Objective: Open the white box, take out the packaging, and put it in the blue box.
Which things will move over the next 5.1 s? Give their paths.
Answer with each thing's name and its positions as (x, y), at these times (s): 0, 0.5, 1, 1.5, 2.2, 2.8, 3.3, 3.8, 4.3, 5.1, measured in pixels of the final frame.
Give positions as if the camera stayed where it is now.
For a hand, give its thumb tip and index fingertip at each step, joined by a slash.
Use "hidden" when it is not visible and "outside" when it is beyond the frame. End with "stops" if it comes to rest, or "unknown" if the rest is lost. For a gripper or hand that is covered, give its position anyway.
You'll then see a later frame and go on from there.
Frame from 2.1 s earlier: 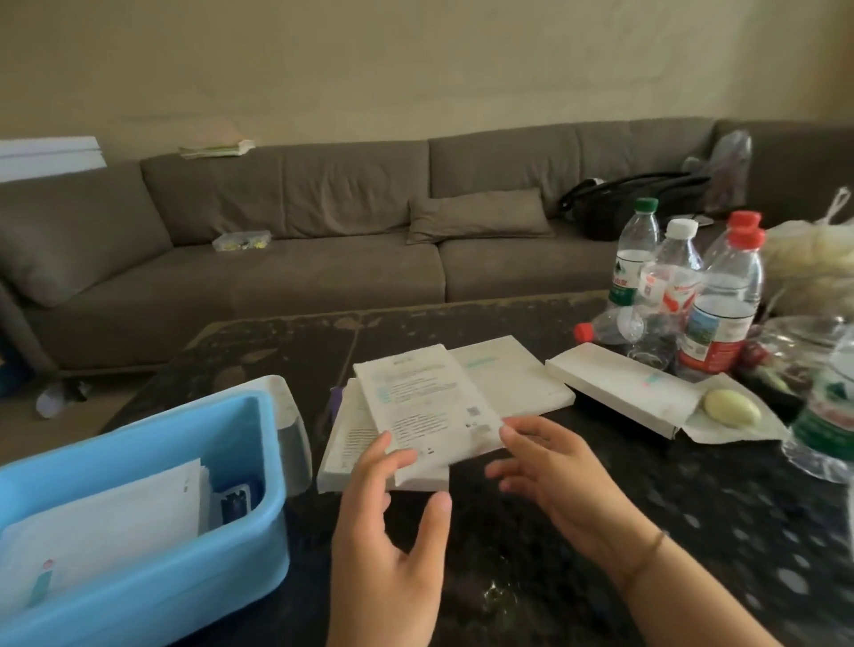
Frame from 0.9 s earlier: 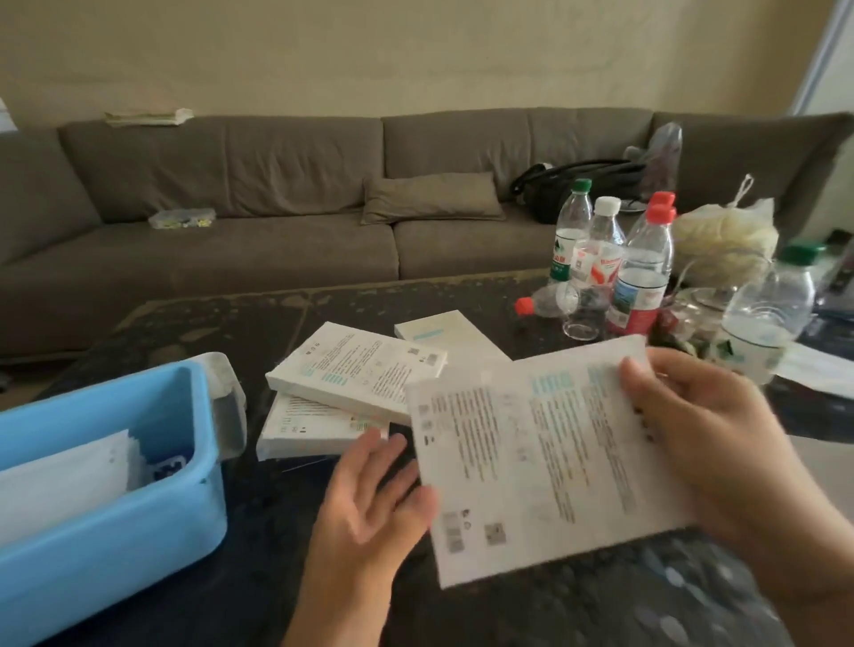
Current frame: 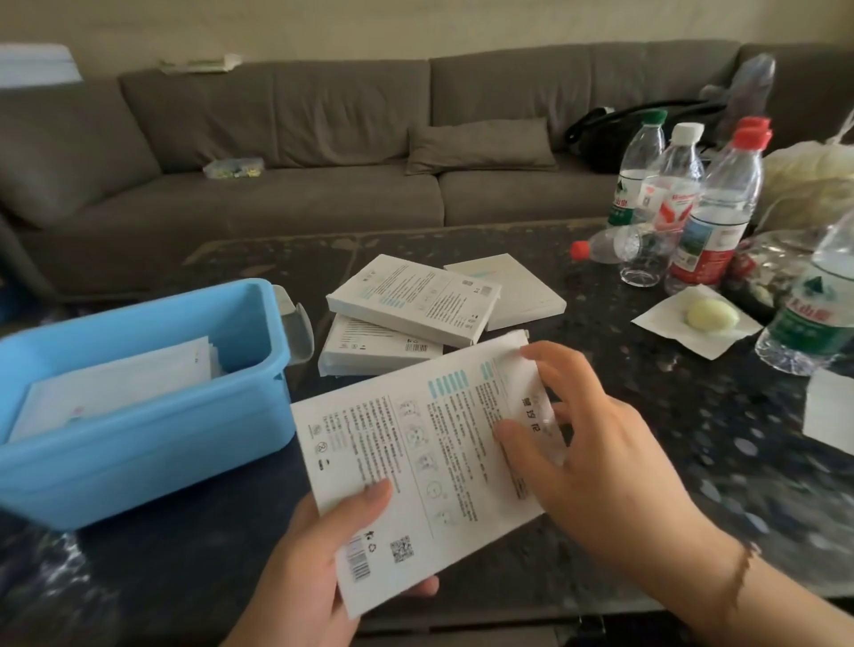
white printed cardboard box: (434, 467) (436, 420) (447, 433) (447, 428) (424, 445) (418, 445) (413, 443) (422, 442) (413, 401) (441, 455)
right hand: (501, 425)/(514, 355) (487, 419)/(490, 403) (498, 417)/(498, 427) (501, 400)/(511, 335) (473, 390)/(481, 342) (462, 391)/(468, 389) (447, 400)/(460, 390) (475, 387)/(480, 403) (477, 345)/(502, 307) (453, 404)/(454, 356)

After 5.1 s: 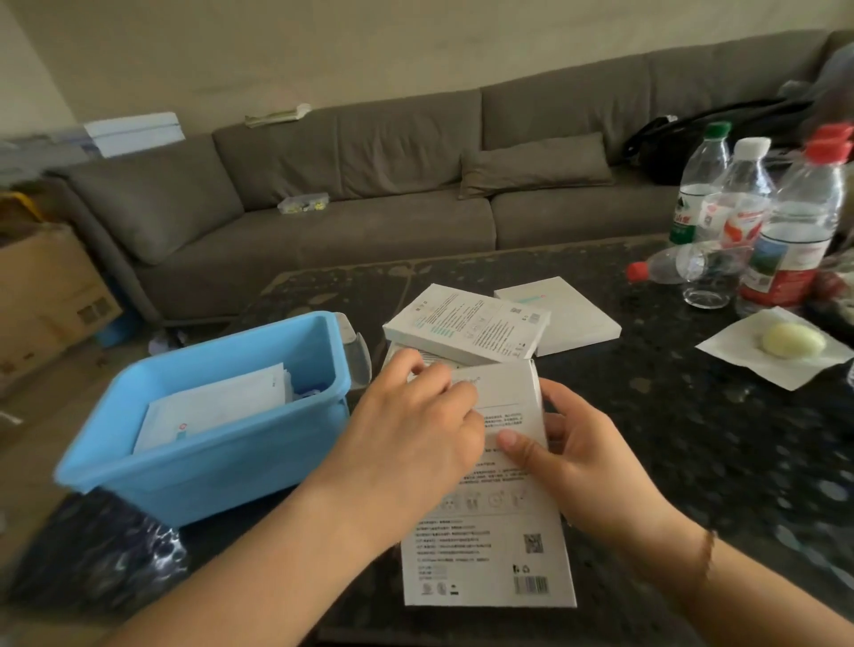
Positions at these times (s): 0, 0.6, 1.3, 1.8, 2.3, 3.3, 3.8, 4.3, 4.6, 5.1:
white printed cardboard box: (483, 483) (485, 484) (465, 486) (475, 495) (488, 500) (551, 460) (520, 482) (529, 486) (531, 488) (540, 483)
left hand: (446, 439)/(455, 431) (442, 427)/(440, 418) (436, 362)/(443, 378) (466, 393)/(480, 404) (445, 465)/(414, 466) (463, 432)/(472, 427) (420, 475)/(413, 471) (465, 511)/(462, 573) (481, 525)/(477, 560) (305, 548)/(349, 506)
right hand: (498, 433)/(499, 386) (501, 436)/(504, 391) (501, 456)/(495, 393) (523, 414)/(497, 402) (567, 381)/(570, 457) (571, 504)/(577, 520) (492, 522)/(492, 549) (462, 542)/(479, 573) (468, 548)/(484, 576) (460, 569)/(485, 589)

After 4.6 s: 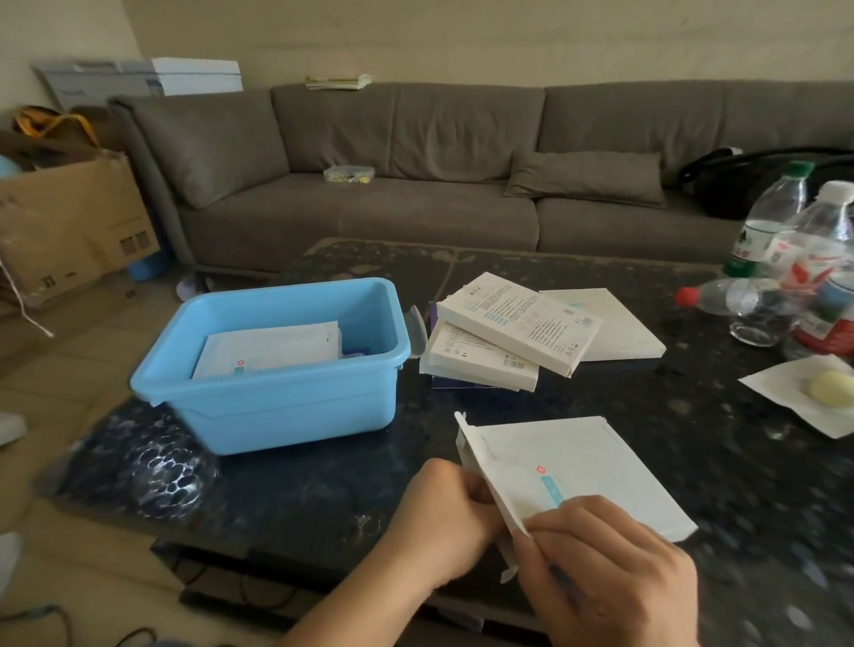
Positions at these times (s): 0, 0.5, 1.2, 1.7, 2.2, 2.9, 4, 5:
white printed cardboard box: (576, 480) (580, 478) (457, 443) (457, 443) (457, 443) (457, 443) (597, 456) (603, 464)
white sachet with teal label: hidden (411, 484) (306, 345) (241, 328) (264, 348) stops
left hand: (522, 506)/(518, 536) (362, 492)/(397, 465) (233, 361)/(250, 447) (141, 303)/(168, 304) (55, 329)/(82, 312) (81, 310)/(95, 302) (501, 454)/(521, 478) (494, 465)/(512, 486)
right hand: (517, 522)/(526, 551) (499, 541)/(516, 565) (302, 368)/(279, 237) (270, 310)/(266, 304) (262, 334)/(262, 332) (255, 305)/(251, 261) (530, 468)/(546, 503) (539, 477)/(545, 504)

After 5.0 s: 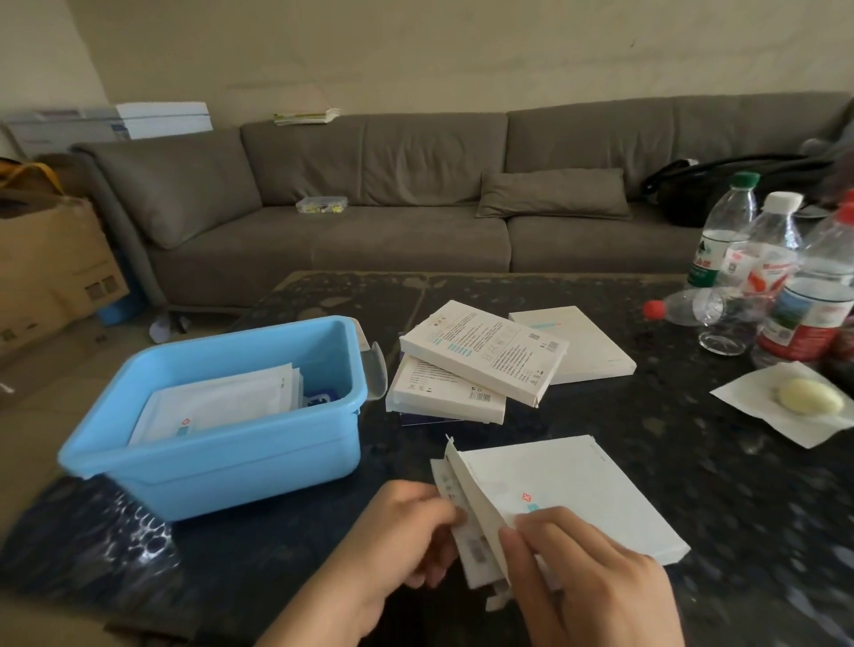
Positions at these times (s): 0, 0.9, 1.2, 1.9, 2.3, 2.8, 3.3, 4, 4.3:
white printed cardboard box: (567, 507) (388, 496) (388, 496) (388, 496) (388, 496) (388, 496) (388, 496) (561, 491) (562, 486)
white sachet with teal label: (464, 527) (281, 494) (154, 380) (230, 394) (216, 403) (200, 400) stops
left hand: (460, 512)/(478, 535) (162, 508)/(272, 450) outside/(121, 354) (64, 370)/(47, 349) (57, 365)/(55, 352) (55, 365)/(58, 351) (235, 419)/(262, 415) (527, 565)/(557, 516) (561, 564)/(576, 534)
right hand: (501, 528)/(512, 555) (293, 396)/(286, 313) (199, 339)/(220, 343) (249, 380)/(243, 369) (246, 375)/(266, 377) (281, 365)/(255, 337) (418, 611)/(431, 540) (549, 498)/(574, 559) (560, 492)/(587, 554)

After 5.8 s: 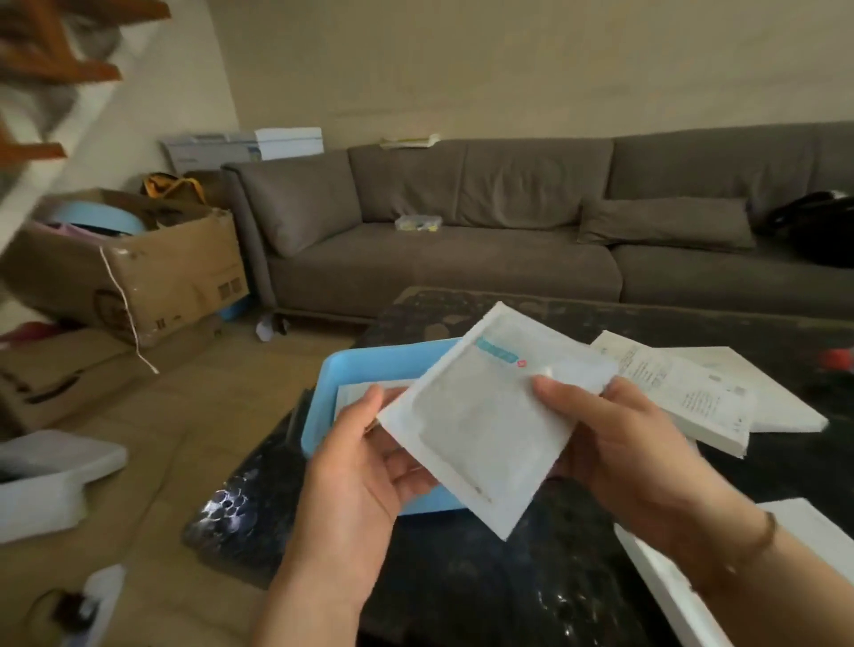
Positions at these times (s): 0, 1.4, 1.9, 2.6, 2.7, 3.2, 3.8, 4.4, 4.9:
white printed cardboard box: (747, 574) (747, 574) (747, 574) (790, 581) (798, 593) (821, 548) (817, 553) (837, 569) (752, 559)
white sachet with teal label: (496, 416) (405, 415) (396, 411) stops
white sachet with teal label: hidden hidden hidden hidden hidden hidden hidden (764, 584) (569, 474)
left hand: (385, 390)/(419, 383) (269, 372)/(280, 365) (308, 366)/(321, 364) (686, 599)/(696, 578) (706, 592)/(725, 566) (762, 603)/(774, 556) outside (720, 571)/(722, 582) (492, 432)/(495, 418)
right hand: (527, 376)/(511, 355) (374, 412)/(356, 376) (428, 372)/(418, 342) (747, 607)/outside (809, 583)/(808, 638) outside outside outside (666, 631)/(653, 634)

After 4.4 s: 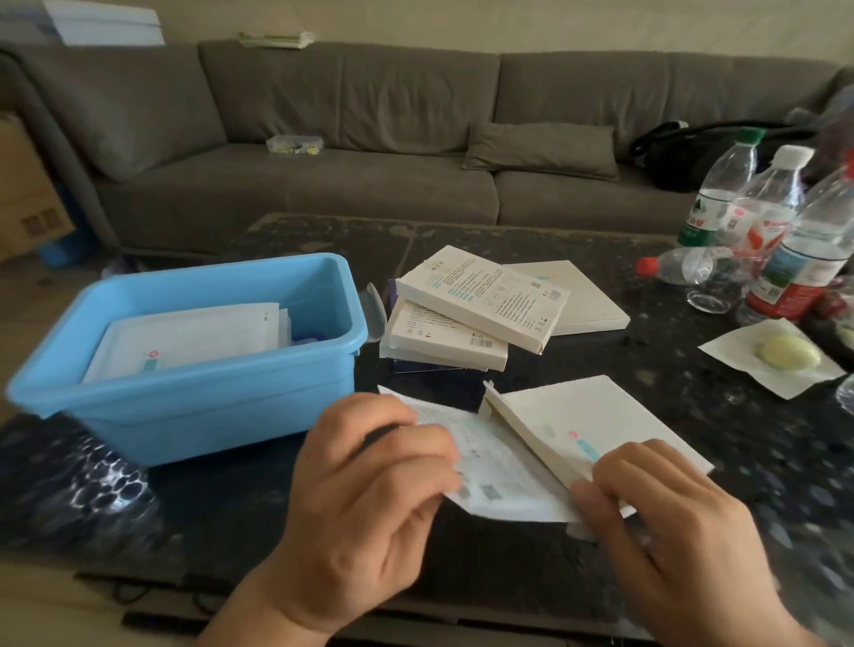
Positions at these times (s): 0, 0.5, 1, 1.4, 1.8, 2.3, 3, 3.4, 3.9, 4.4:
white printed cardboard box: (598, 438) (540, 441) (540, 441) (540, 441) (540, 441) (540, 441) (540, 441) (540, 441) (601, 429) (595, 434)
white sachet with teal label: (487, 460) (337, 382) (284, 319) (231, 279) (196, 315) (187, 341) stops
left hand: (447, 455)/(453, 465) (263, 348)/(263, 332) (208, 328)/(199, 301) (252, 360)/(268, 387) (252, 360)/(279, 386) (264, 360)/(284, 382) (384, 452)/(389, 455) (461, 482)/(479, 457) (564, 486)/(591, 438) (574, 476)/(590, 477)
right hand: (583, 474)/(599, 512) (396, 521)/(408, 525) (338, 305)/(325, 278) (242, 256)/(209, 249) (195, 291)/(163, 296) (150, 342)/(137, 309) (399, 378)/(409, 360) (515, 553)/(538, 543) (633, 433)/(626, 468) (638, 442)/(635, 476)

